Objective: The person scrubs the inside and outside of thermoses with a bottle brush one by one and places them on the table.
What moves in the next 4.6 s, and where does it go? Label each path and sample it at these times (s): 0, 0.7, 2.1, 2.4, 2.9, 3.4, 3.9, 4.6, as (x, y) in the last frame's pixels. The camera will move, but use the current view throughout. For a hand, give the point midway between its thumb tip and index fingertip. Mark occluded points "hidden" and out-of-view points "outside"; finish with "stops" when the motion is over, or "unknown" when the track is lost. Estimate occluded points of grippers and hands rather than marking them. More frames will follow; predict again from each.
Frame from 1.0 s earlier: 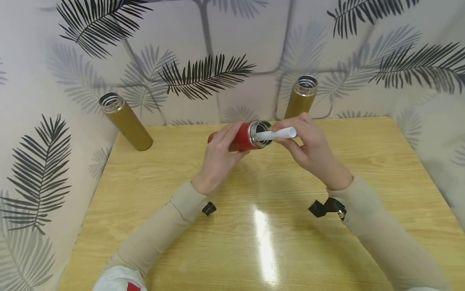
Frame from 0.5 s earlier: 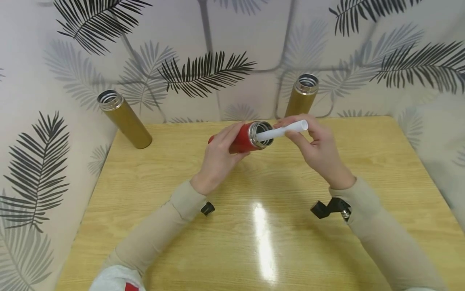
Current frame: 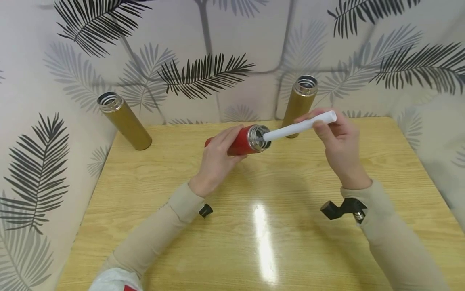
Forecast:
red thermos: (238, 142) (234, 142) (231, 141) (225, 143) (227, 145) (229, 145) (226, 140) (224, 140)
white sponge bottle brush: (272, 135) (286, 132) (333, 121) (341, 113) (312, 119) (318, 116) (316, 126) (313, 131)
left hand: (246, 141) (242, 142) (239, 140) (232, 141) (236, 145) (238, 144) (234, 139) (233, 138)
right hand: (304, 122) (313, 121) (373, 106) (382, 104) (352, 108) (351, 107) (343, 116) (346, 115)

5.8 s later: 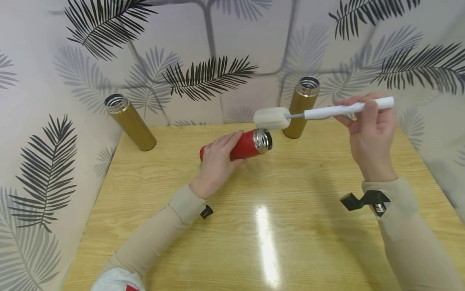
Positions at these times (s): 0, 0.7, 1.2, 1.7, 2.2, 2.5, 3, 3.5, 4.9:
red thermos: (238, 146) (235, 142) (233, 135) (238, 147) (243, 149) (246, 151) (246, 152) (247, 151) (245, 145)
white sponge bottle brush: (320, 113) (323, 118) (327, 123) (332, 115) (322, 115) (313, 117) (308, 125) (300, 132) (297, 143)
left hand: (245, 146) (242, 141) (235, 134) (238, 134) (240, 133) (242, 134) (242, 133) (241, 133) (239, 131)
right hand: (354, 105) (354, 111) (363, 112) (364, 113) (352, 119) (345, 123) (334, 133) (313, 141) (307, 148)

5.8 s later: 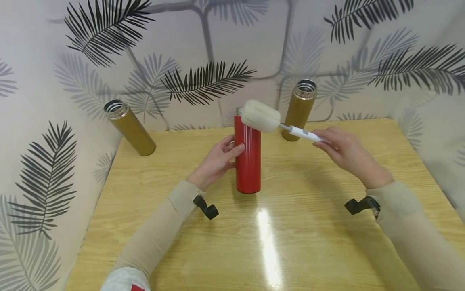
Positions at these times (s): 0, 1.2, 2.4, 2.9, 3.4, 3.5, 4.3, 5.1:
red thermos: (248, 152) (242, 141) (248, 145) (248, 149) (246, 145) (244, 144) (237, 135) (244, 147)
white sponge bottle brush: (297, 132) (293, 162) (299, 141) (300, 132) (295, 147) (293, 151) (292, 163) (296, 143)
left hand: (246, 141) (238, 132) (243, 136) (245, 138) (241, 135) (239, 134) (232, 127) (242, 140)
right hand: (308, 141) (303, 164) (310, 148) (312, 141) (303, 153) (303, 157) (302, 166) (306, 150)

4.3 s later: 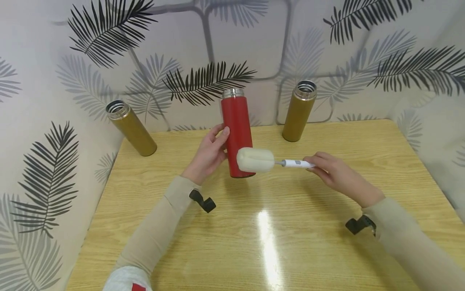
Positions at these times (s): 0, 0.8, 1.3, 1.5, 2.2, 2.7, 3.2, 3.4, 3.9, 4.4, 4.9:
red thermos: (238, 135) (244, 147) (245, 149) (242, 143) (235, 134) (243, 143) (245, 151) (245, 152) (246, 148) (244, 142) (237, 133)
white sponge bottle brush: (292, 163) (296, 143) (296, 139) (292, 151) (291, 167) (293, 151) (296, 143) (298, 137) (297, 138) (294, 150) (293, 165)
left hand: (232, 127) (243, 140) (244, 140) (241, 137) (233, 129) (236, 137) (244, 145) (245, 146) (242, 142) (241, 137) (234, 129)
right hand: (302, 166) (306, 150) (304, 147) (300, 157) (300, 167) (303, 156) (306, 150) (308, 144) (304, 146) (301, 158) (302, 167)

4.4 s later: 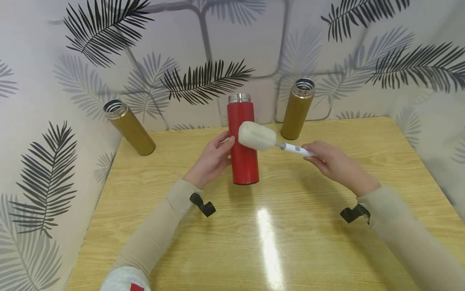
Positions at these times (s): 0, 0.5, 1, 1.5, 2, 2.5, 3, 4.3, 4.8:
red thermos: (243, 141) (236, 132) (240, 137) (243, 147) (242, 147) (240, 139) (233, 132) (241, 149) (241, 143)
white sponge bottle brush: (292, 148) (291, 163) (294, 152) (294, 142) (294, 135) (290, 153) (290, 163) (297, 137) (290, 149)
left hand: (239, 136) (232, 128) (233, 132) (239, 140) (240, 140) (236, 135) (231, 129) (241, 142) (240, 138)
right hand: (299, 156) (300, 165) (302, 157) (303, 148) (302, 144) (296, 159) (298, 166) (304, 146) (297, 156)

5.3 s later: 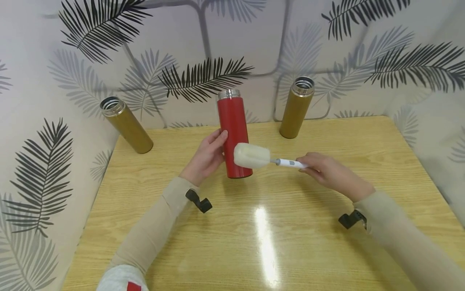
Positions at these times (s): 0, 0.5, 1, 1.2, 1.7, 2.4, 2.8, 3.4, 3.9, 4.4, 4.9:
red thermos: (235, 135) (233, 134) (240, 143) (240, 148) (242, 149) (237, 140) (224, 127) (217, 121) (227, 122) (230, 124) (225, 122)
white sponge bottle brush: (287, 163) (289, 166) (294, 146) (294, 141) (295, 138) (287, 158) (288, 169) (286, 160) (278, 155) (278, 157) (279, 159)
left hand: (232, 131) (230, 129) (236, 138) (241, 143) (240, 141) (234, 134) (222, 124) (219, 121) (229, 123) stops
right hand: (294, 167) (297, 166) (301, 153) (303, 149) (302, 146) (295, 162) (300, 169) (301, 162) (292, 157) stops

